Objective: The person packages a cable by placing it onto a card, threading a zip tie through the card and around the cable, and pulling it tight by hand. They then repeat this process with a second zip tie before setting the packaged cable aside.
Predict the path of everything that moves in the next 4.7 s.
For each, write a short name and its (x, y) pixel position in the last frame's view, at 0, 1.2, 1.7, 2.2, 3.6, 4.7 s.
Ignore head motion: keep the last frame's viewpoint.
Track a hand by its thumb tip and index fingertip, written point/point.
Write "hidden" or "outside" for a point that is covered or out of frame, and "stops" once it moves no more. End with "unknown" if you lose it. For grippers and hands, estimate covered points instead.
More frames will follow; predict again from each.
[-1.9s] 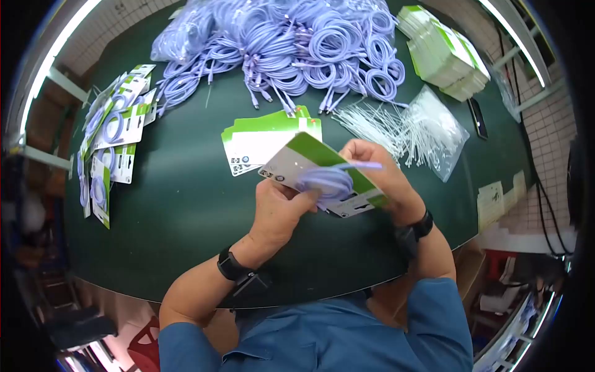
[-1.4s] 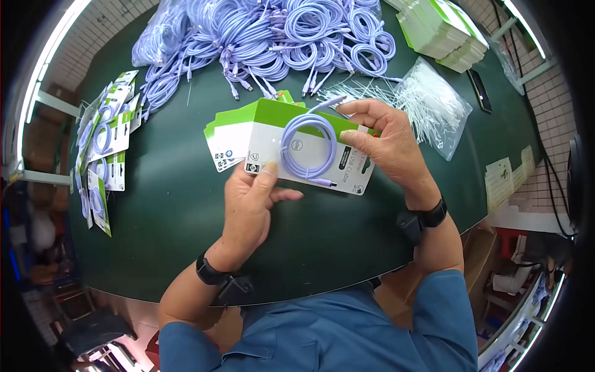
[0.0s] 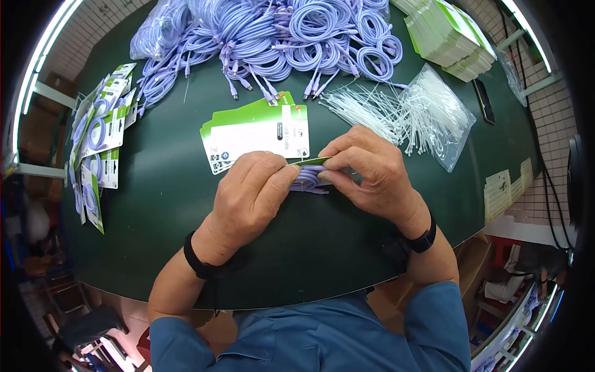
green and white packaging card: (311, 164) (330, 185) (336, 189) (339, 202) stops
coiled purple cable: (308, 178) (313, 194) (316, 200) (325, 210) stops
white zip tie: hidden hidden (378, 133) (358, 151) (332, 165) (320, 164)
left hand: (286, 181)/(292, 167) (295, 190)/(298, 185) (295, 194)/(300, 190) (304, 207)/(311, 202) stops
right hand: (326, 175)/(334, 168) (363, 132)/(370, 133) (372, 118)/(379, 118) (357, 131)/(349, 123) (333, 133)/(331, 140) (315, 156)/(315, 159)

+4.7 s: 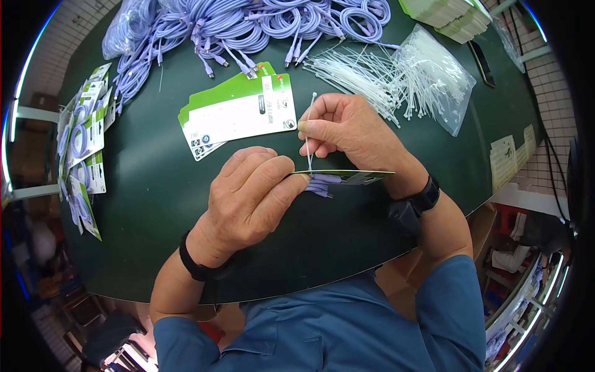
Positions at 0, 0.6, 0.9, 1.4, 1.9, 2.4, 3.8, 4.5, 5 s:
green and white packaging card: (333, 175) (336, 174) (336, 174) (330, 170) (300, 172) (303, 184) (314, 192) (312, 193) (309, 192)
coiled purple cable: (318, 184) (319, 183) (320, 185) (307, 184) (288, 175) (297, 184) (307, 190) (305, 192) (302, 191)
white zip tie: (308, 135) (315, 180) (317, 185) (305, 153) (288, 142) (301, 142) (298, 150) (294, 131) (310, 185)
left hand: (293, 188)/(299, 175) (294, 182)/(299, 177) (294, 184)/(299, 180) (288, 182)/(288, 175) (274, 167)/(273, 154) (283, 171)/(284, 159) (295, 176)/(297, 164) stops
right hand: (301, 126)/(302, 130) (308, 144)/(309, 148) (308, 154)/(306, 154) (322, 119)/(313, 113) (298, 164)/(288, 133) (298, 147)/(298, 141) (294, 132)/(297, 130) (292, 142)/(292, 132) (308, 186)/(292, 177)

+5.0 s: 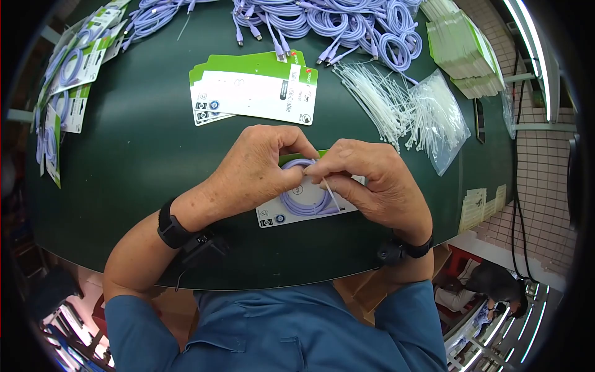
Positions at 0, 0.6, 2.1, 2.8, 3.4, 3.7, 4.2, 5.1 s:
green and white packaging card: (313, 191) (317, 179) (311, 174) (309, 173) (309, 175) (305, 175) stops
coiled purple cable: (306, 188) (306, 182) (301, 176) (298, 176) (298, 178) stops
white zip tie: (326, 184) (326, 162) (314, 159) (314, 156) (314, 155) (312, 155) (311, 160) (307, 159)
left hand: (302, 171)/(310, 160) (297, 163)/(308, 151) (290, 159)/(303, 147) (290, 158)/(302, 146) (292, 159)/(303, 147) (291, 158)/(303, 148) (291, 161)/(302, 152) (287, 162)/(298, 151)
right hand: (322, 185)/(312, 172) (327, 183)/(322, 177) (324, 184)/(321, 184) (324, 172)/(321, 172) (322, 172)/(318, 169) (315, 170)/(311, 172) (315, 177)/(307, 173) (311, 178)/(304, 176)

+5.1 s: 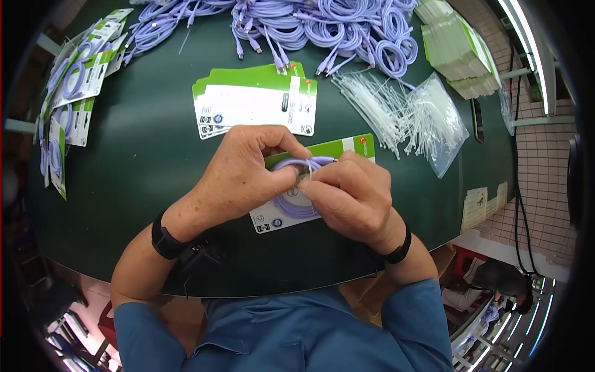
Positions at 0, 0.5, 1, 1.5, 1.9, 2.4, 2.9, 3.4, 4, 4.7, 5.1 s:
green and white packaging card: (307, 184) (308, 184) (314, 182) (334, 190) (329, 193) (328, 194) (332, 203) (339, 208) (350, 204) (327, 116) (317, 127)
coiled purple cable: (297, 189) (298, 189) (301, 189) (309, 198) (308, 199) (307, 199) (310, 209) (315, 211) (340, 209) (319, 141) (312, 145)
white zip tie: (310, 170) (307, 170) (310, 170) (309, 178) (312, 181) (310, 183) (311, 192) (323, 168) (320, 171) (295, 117) (290, 117)
left hand: (291, 173)/(301, 162) (292, 171)/(303, 159) (291, 171)/(304, 160) (293, 175)/(312, 162) (288, 179)/(305, 169) (286, 179)/(302, 169) (294, 191)/(311, 181) (301, 204)/(333, 188) (312, 215)/(328, 199) (298, 128)/(278, 70) (303, 122)/(275, 70)
right hand: (314, 187)/(307, 186) (314, 192)/(304, 189) (320, 189)/(309, 184) (338, 155)/(331, 143) (325, 196)/(314, 171) (323, 197)/(315, 175) (318, 190)/(320, 172) (336, 157)/(333, 155) (336, 151)/(329, 152) (348, 137)/(324, 114) (339, 140)/(315, 125)

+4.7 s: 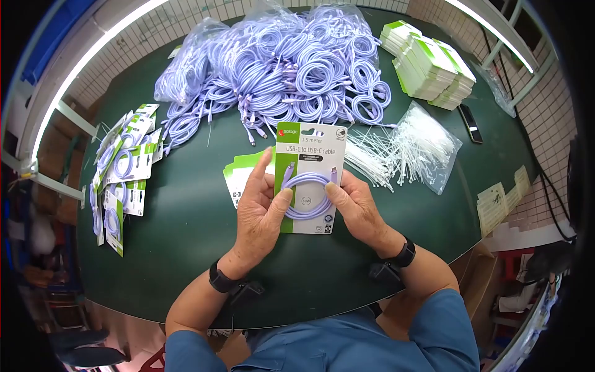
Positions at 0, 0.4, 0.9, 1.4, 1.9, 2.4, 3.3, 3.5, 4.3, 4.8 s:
green and white packaging card: (310, 178) (307, 187) (304, 190) (299, 196) (320, 169) (314, 208) (318, 185) (316, 187) (302, 202) (303, 205)
coiled purple cable: (308, 195) (306, 199) (303, 206) (299, 213) (319, 182) (311, 214) (322, 182) (320, 184) (304, 202) (303, 203)
white zip tie: (289, 183) (288, 184) (292, 180) (296, 175) (300, 171) (306, 192) hidden hidden hidden hidden
left hand: (291, 190)/(273, 155) (294, 185)/(272, 154) (308, 199)/(306, 174) (302, 198)/(300, 188) (303, 202)/(295, 174) (302, 222)/(300, 184) (311, 209)/(309, 192) (308, 210)/(307, 195) (294, 196)/(290, 184) (293, 194)/(291, 182)
right hand: (325, 188)/(311, 176) (322, 192)/(308, 185) (319, 196)/(306, 186) (312, 203)/(303, 191) (336, 176)/(323, 167) (327, 200)/(330, 159) (337, 180)/(338, 158) (335, 181)/(336, 163) (316, 203)/(318, 188) (314, 201)/(316, 194)

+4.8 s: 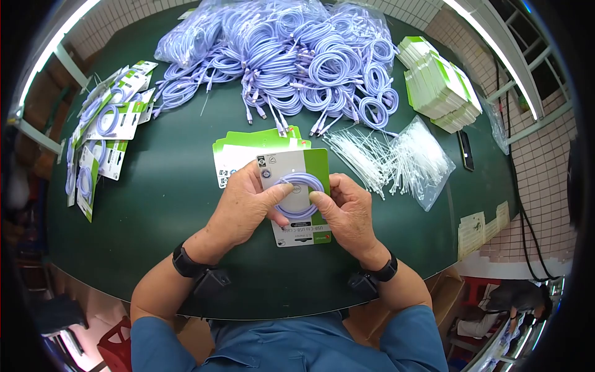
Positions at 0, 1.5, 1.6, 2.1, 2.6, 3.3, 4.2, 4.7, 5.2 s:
green and white packaging card: (297, 197) (309, 160) (299, 173) (294, 185) (295, 176) (280, 168) stops
coiled purple cable: (298, 195) (315, 191) (306, 202) hidden hidden hidden hidden hidden hidden
white zip tie: hidden hidden hidden hidden (313, 148) (284, 136) stops
white zip tie: hidden hidden hidden (386, 162) (362, 174) (353, 201) (356, 206) (341, 204) (334, 203)
left hand: (291, 184)/(288, 171) (312, 187)/(293, 168) (300, 200)/(282, 180) (296, 210)/(294, 192) (296, 199)/(296, 186) (287, 193)/(281, 182) (290, 202)/(281, 192) stops
right hand: (311, 195)/(312, 188) (357, 162)/(368, 159) (348, 165)/(361, 163) (375, 151)/(378, 148) (366, 160)/(364, 154) (346, 199)/(344, 190) (350, 208)/(334, 204) (342, 206)/(327, 202) (332, 206)/(321, 203)

